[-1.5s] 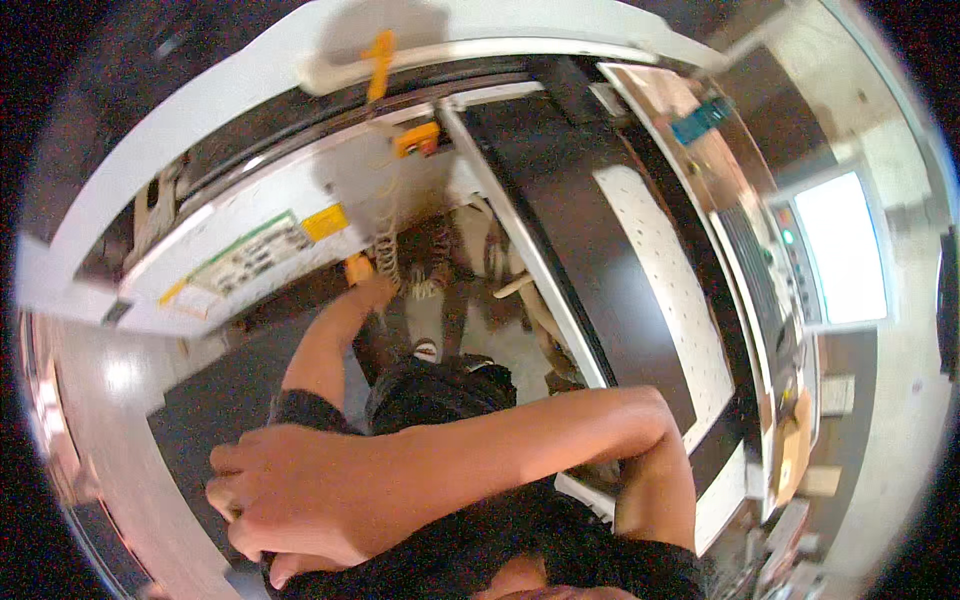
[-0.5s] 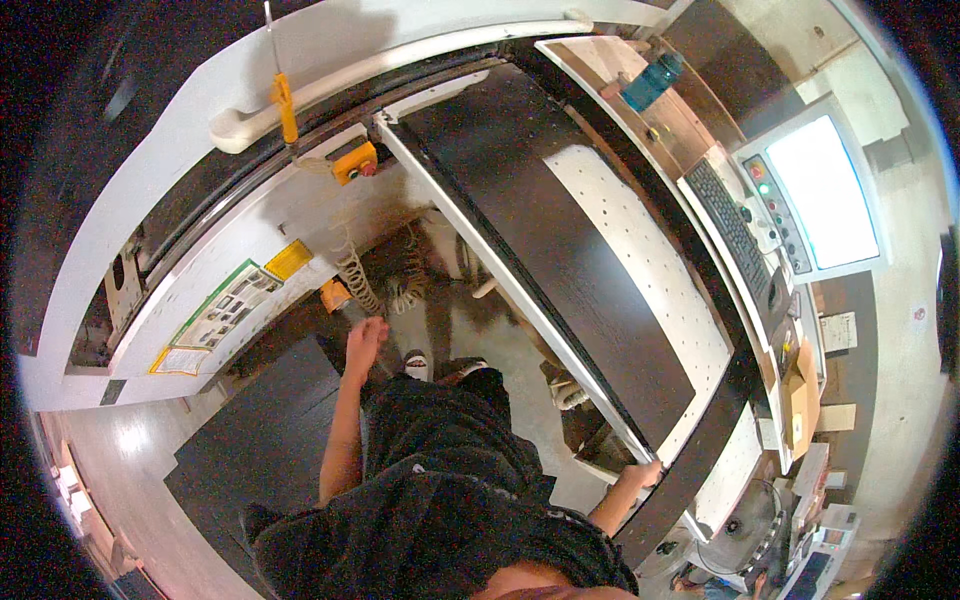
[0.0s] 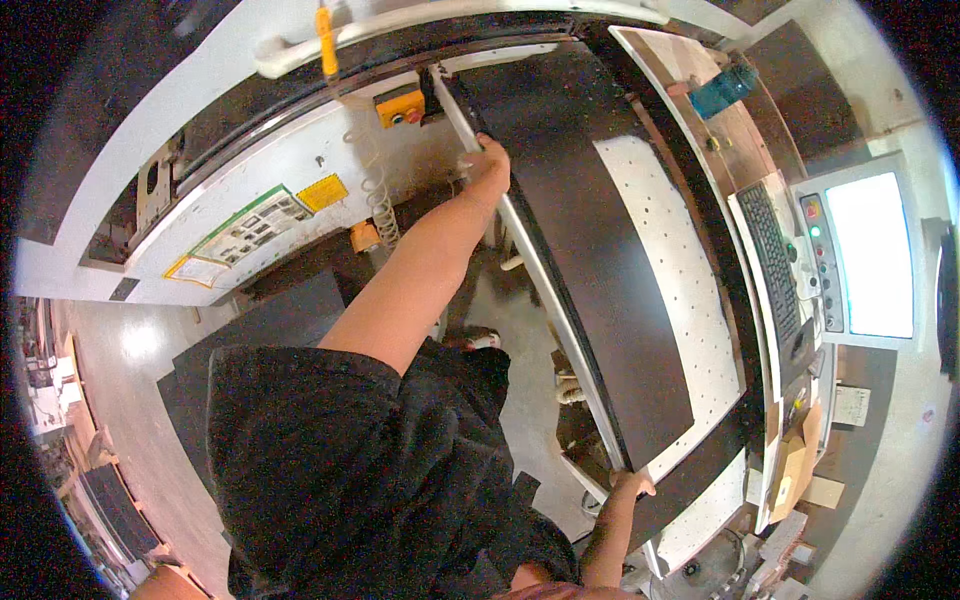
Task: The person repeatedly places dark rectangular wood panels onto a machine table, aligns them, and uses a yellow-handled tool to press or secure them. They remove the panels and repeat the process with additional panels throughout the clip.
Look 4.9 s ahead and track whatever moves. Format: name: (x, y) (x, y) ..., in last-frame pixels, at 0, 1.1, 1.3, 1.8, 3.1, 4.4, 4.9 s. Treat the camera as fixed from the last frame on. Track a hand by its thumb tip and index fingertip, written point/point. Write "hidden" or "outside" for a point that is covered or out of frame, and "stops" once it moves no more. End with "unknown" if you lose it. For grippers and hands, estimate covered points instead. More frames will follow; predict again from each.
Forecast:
yellow air blow gun: (326, 37) (326, 37) (326, 37) (326, 37) (326, 37) (515, 154) (449, 79)
plain dark wood panel: (588, 262) (578, 256) (564, 256) (576, 254) (556, 247) stops
left hand: (480, 136)/(464, 163) (433, 125)/(433, 148) (434, 125)/(433, 147) (418, 259)/(416, 257) (352, 314)/(346, 280) (514, 166)/(494, 159) (457, 97)/(433, 89)
right hand: (646, 491)/(625, 481) (637, 476)/(613, 478) (639, 472)/(616, 472) (647, 464)/(622, 460) (616, 493)/(593, 490) (633, 487)/(603, 481) (628, 493)/(613, 479)

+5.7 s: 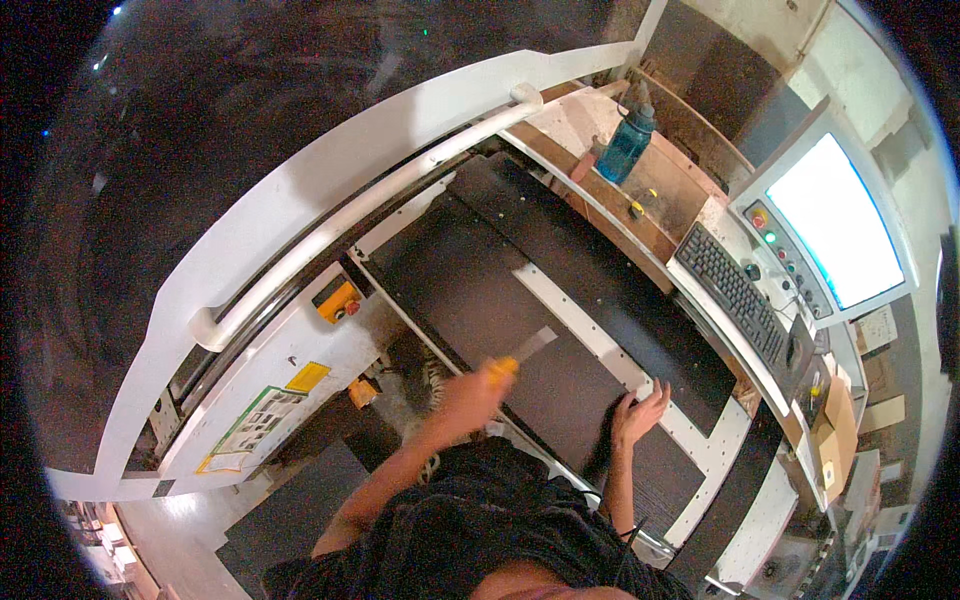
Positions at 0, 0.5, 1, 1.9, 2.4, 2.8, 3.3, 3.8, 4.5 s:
yellow air blow gun: (501, 371) (198, 308) (227, 293) (228, 298) (248, 290) (253, 310) stops
dark wood panel with drilled holes: (607, 285) (607, 285) (629, 320) (624, 328) (627, 365) (662, 420) (671, 526) outside (698, 547)
left hand: (500, 374)/(489, 372) (202, 305)/(200, 293) (240, 282)/(220, 279) (244, 286)/(225, 283) (277, 288)/(243, 268) (441, 392)/(423, 371) (613, 475)/(620, 485) (647, 573)/(635, 575) (589, 594)/(592, 584)
right hand: (640, 393)/(660, 382) (632, 387)/(639, 383) (695, 401)/(705, 396) (726, 413)/(725, 404) (735, 485)/(760, 467) (752, 570)/(772, 557) outside outside outside

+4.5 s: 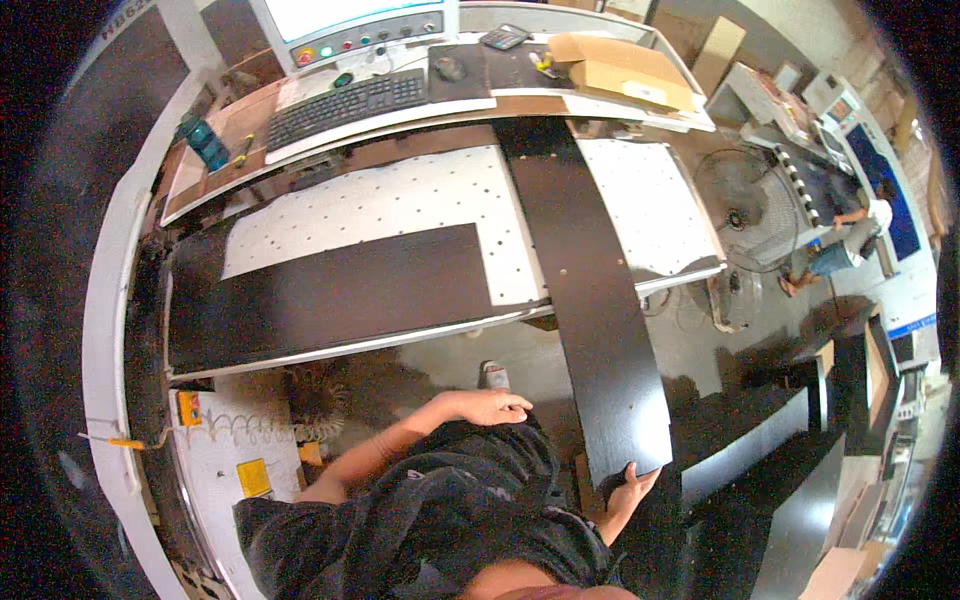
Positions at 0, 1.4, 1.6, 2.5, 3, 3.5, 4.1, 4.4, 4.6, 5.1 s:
dark wood panel with drilled holes: (588, 277) (534, 187) stops
plain dark wood panel: (338, 297) (338, 297) (338, 297) (342, 300) (340, 239) (370, 244) (341, 263) (315, 271) (292, 266) (301, 254)
left hand: (523, 420)/(530, 408) (476, 408)/(478, 398) (461, 397)/(462, 387) (371, 376)/(393, 384) (337, 391)/(347, 377) (300, 356)/(315, 342) (298, 293)/(309, 303) (261, 297)/(272, 306) (232, 294)/(242, 300) (241, 277)/(219, 292)
right hand: (629, 466)/(661, 458) (486, 321)/(499, 295) (477, 341)/(501, 302) (477, 355)/(439, 337) (443, 293)/(452, 263) (483, 271)/(486, 274) (484, 245)/(520, 233) (418, 233)/(440, 221) (370, 214)/(385, 205) (381, 211)/(387, 186)

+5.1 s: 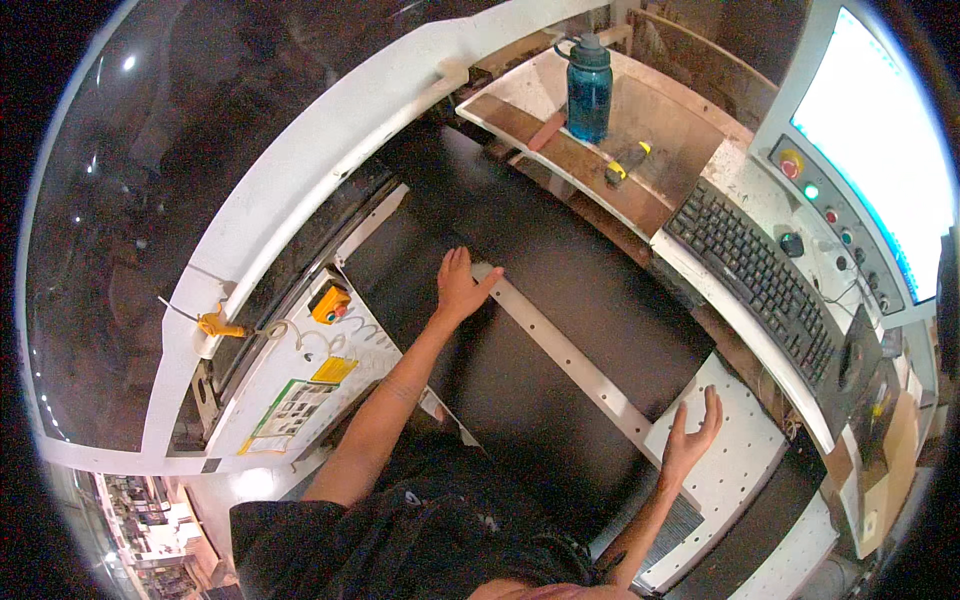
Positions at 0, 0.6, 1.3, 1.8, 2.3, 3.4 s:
yellow air blow gun: (219, 324) (219, 324) (219, 324) (219, 324) (219, 324) (323, 360)
plain dark wood panel: (570, 270) (571, 256) (568, 253) (568, 255) (541, 231) (390, 250)
left hand: (501, 273)/(464, 248) (510, 261)/(470, 222) (509, 254)/(470, 229) (508, 256)/(466, 215) (511, 296)/(505, 275) (336, 350)/(341, 340)
right hand: (679, 406)/(708, 389) (642, 389)/(674, 367) (649, 374)/(671, 354) (641, 379)/(669, 354) (654, 364)/(674, 346) (395, 412)/(380, 365)

